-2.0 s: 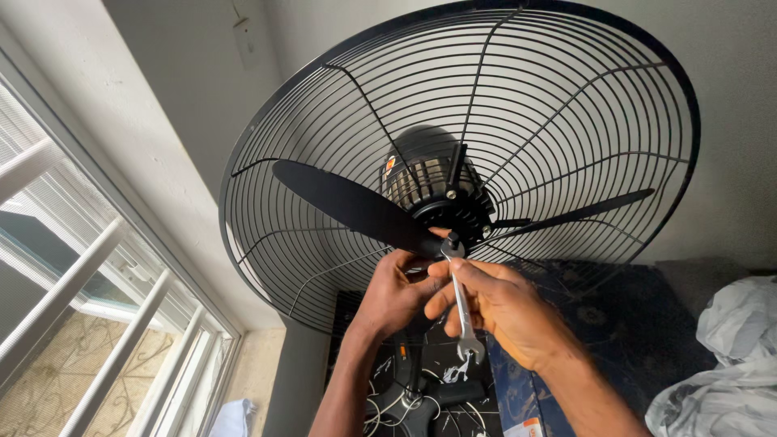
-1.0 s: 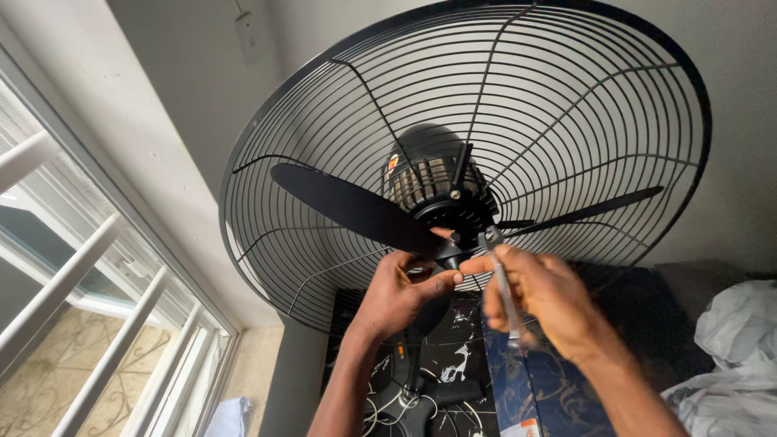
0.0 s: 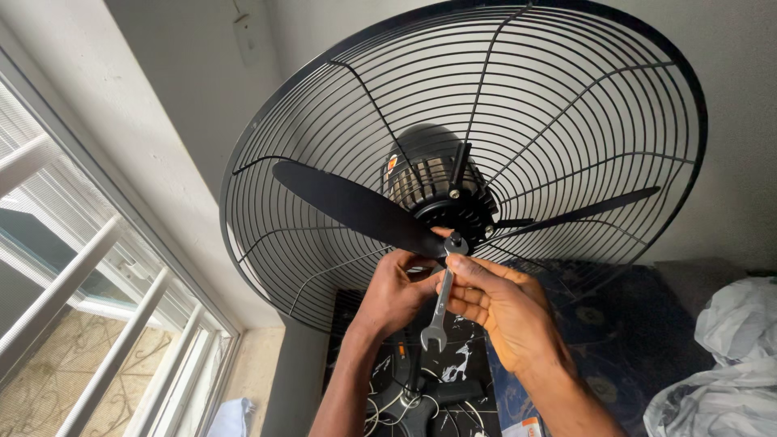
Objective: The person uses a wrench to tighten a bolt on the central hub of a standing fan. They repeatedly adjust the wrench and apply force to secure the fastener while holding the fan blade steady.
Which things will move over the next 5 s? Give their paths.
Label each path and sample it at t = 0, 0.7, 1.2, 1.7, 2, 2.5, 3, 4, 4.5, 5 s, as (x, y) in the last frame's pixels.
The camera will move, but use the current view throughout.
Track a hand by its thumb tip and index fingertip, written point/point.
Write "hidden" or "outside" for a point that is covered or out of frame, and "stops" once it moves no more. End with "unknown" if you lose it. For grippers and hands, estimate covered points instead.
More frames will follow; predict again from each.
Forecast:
silver open-ended wrench: (444, 294) (423, 275) (495, 277) (498, 309) (461, 303) (460, 289) (541, 277) (425, 277) (406, 254) (521, 271)
left hand: (451, 273)/(448, 250) (437, 284)/(437, 262) (458, 279)/(451, 242) (455, 281)/(452, 248) (452, 277)/(448, 256) (455, 275)/(450, 258) (459, 279)/(451, 264) (440, 275)/(427, 285) (438, 281)/(441, 260) (463, 277)/(450, 257)
right hand: (463, 262)/(450, 266) (453, 249)/(444, 251) (479, 241)/(467, 251) (485, 270)/(466, 283) (471, 263)/(447, 278) (466, 250)/(445, 264) (518, 256)/(508, 256) (451, 254)/(435, 258) (441, 236)/(430, 242) (508, 242)/(491, 258)

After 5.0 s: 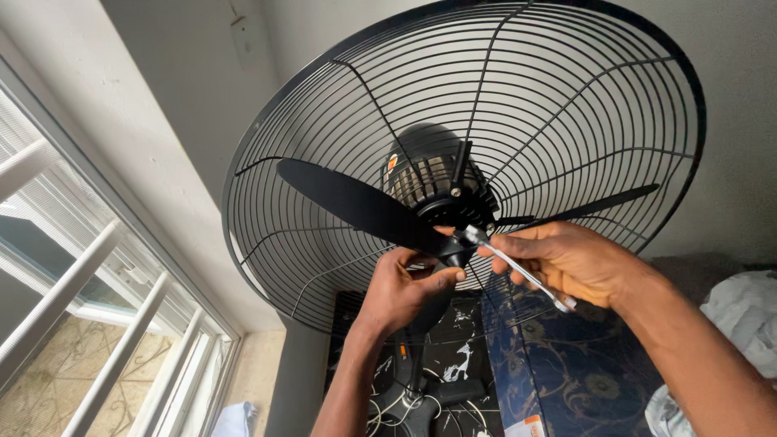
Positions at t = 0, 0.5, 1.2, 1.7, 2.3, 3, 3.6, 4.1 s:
silver open-ended wrench: (520, 269) (471, 309) (534, 269) (458, 312) (432, 278) (526, 268) (471, 295) (511, 273)
left hand: (462, 277)/(449, 258) (452, 278)/(447, 254) (463, 278)/(454, 242) (447, 282)/(447, 242) (444, 272)/(417, 280) (460, 281)/(452, 249) (446, 278)/(444, 265) (460, 280)/(453, 258)
right hand: (506, 241)/(490, 258) (468, 277)/(449, 282) (508, 248)/(504, 251) (470, 267)/(443, 285) (453, 250)/(432, 257) (512, 238)/(492, 255) (464, 256)/(444, 270) (485, 245)/(477, 265)

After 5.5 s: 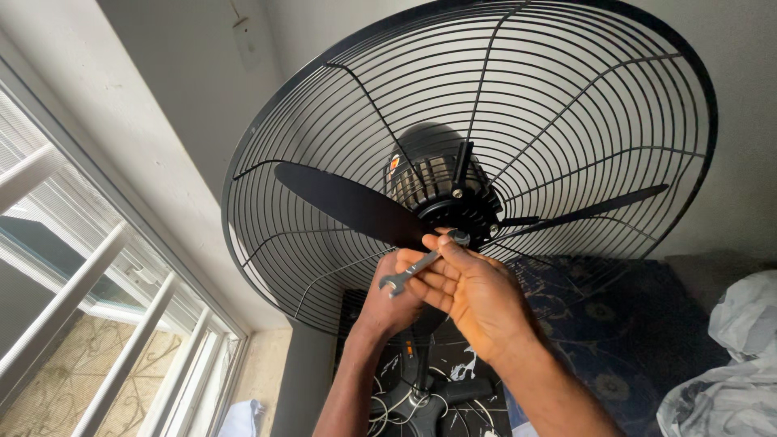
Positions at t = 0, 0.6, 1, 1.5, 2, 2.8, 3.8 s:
silver open-ended wrench: (422, 263) (539, 280) (525, 309) (481, 317) (430, 287) (413, 263) (494, 295)
left hand: (431, 281)/(429, 280) (463, 278)/(455, 256) (470, 278)/(456, 232) (465, 271)/(461, 236) (453, 272)/(456, 263) (439, 285)/(443, 277) (466, 276)/(461, 242)
right hand: (448, 237)/(424, 241) (521, 243)/(494, 240) (503, 255)/(469, 283) (472, 265)/(443, 300) (446, 264)/(414, 274) (438, 247)/(412, 252) (500, 270)/(475, 279)

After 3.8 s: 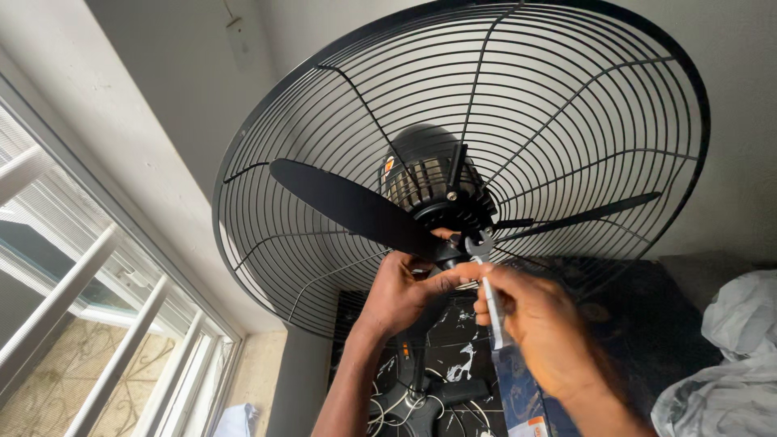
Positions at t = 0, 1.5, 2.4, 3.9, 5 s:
silver open-ended wrench: (490, 296) (521, 274) (460, 288) (474, 293) (451, 303)
left hand: (463, 278)/(458, 243) (470, 280)/(462, 248) (455, 275)/(451, 236) (459, 274)/(454, 241) (454, 273)/(451, 262)
right hand: (497, 271)/(472, 280) (507, 250)/(494, 264) (471, 260)/(451, 267) (470, 263)/(450, 276) (462, 270)/(441, 287)

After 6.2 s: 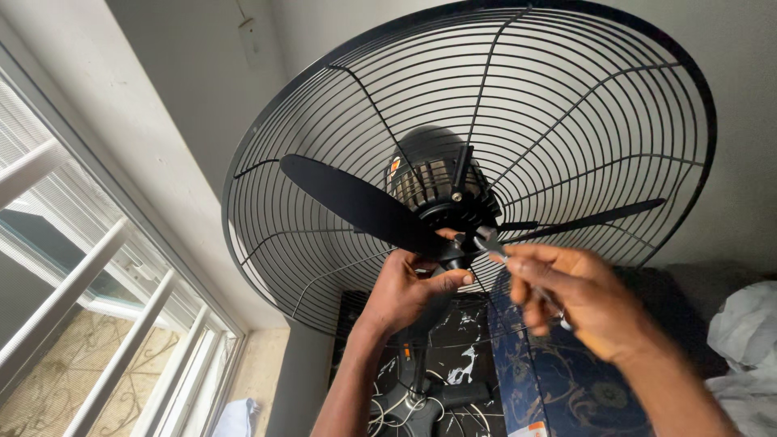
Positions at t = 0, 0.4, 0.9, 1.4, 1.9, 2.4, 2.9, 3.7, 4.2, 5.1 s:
silver open-ended wrench: (527, 277) (481, 306) (487, 290) (534, 287) (448, 295) (484, 289) (502, 302) (419, 264) (423, 271) (528, 279)
left hand: (471, 281)/(464, 248) (467, 277)/(464, 241) (465, 275)/(461, 248) (473, 282)/(466, 247) (459, 279)/(461, 265) (464, 278)/(458, 242) (467, 282)/(463, 243) (447, 284)/(457, 280) (444, 283)/(453, 284) (474, 281)/(467, 245)
right hand: (523, 263)/(501, 264) (477, 272)/(449, 281) (481, 259)/(455, 266) (526, 257)/(498, 266) (463, 268)/(437, 271) (485, 259)/(459, 267) (501, 273)/(468, 282) (447, 247)/(425, 247) (446, 249)/(425, 256) (521, 245)/(490, 255)

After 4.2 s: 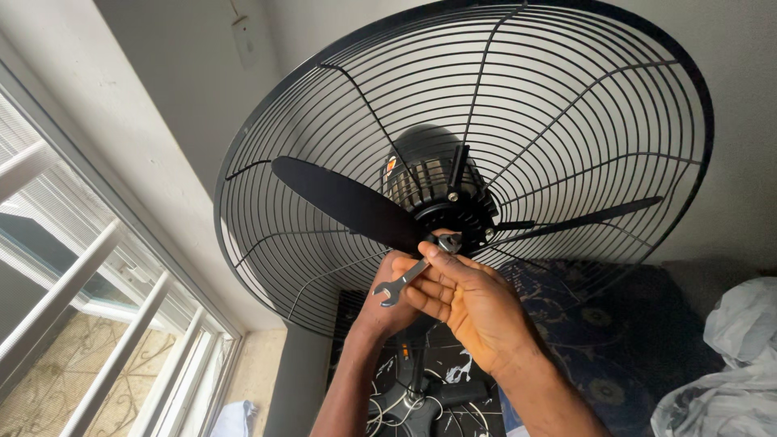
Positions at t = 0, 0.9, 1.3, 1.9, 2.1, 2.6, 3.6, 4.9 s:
silver open-ended wrench: (416, 269) (521, 276) (430, 300) (422, 274) (421, 270) (491, 281) (437, 283) (523, 273)
left hand: (438, 282)/(447, 282) (468, 279)/(460, 243) (445, 272)/(445, 255) (439, 277)/(440, 278) (438, 275)/(441, 276) (456, 274)/(454, 252) (453, 270)/(456, 254) (467, 274)/(461, 244)
right hand: (439, 247)/(419, 254) (513, 243)/(484, 253) (440, 267)/(425, 270) (437, 248)/(423, 251) (438, 244)/(425, 248) (496, 246)/(475, 249) (446, 250)/(430, 261) (497, 246)/(491, 265)

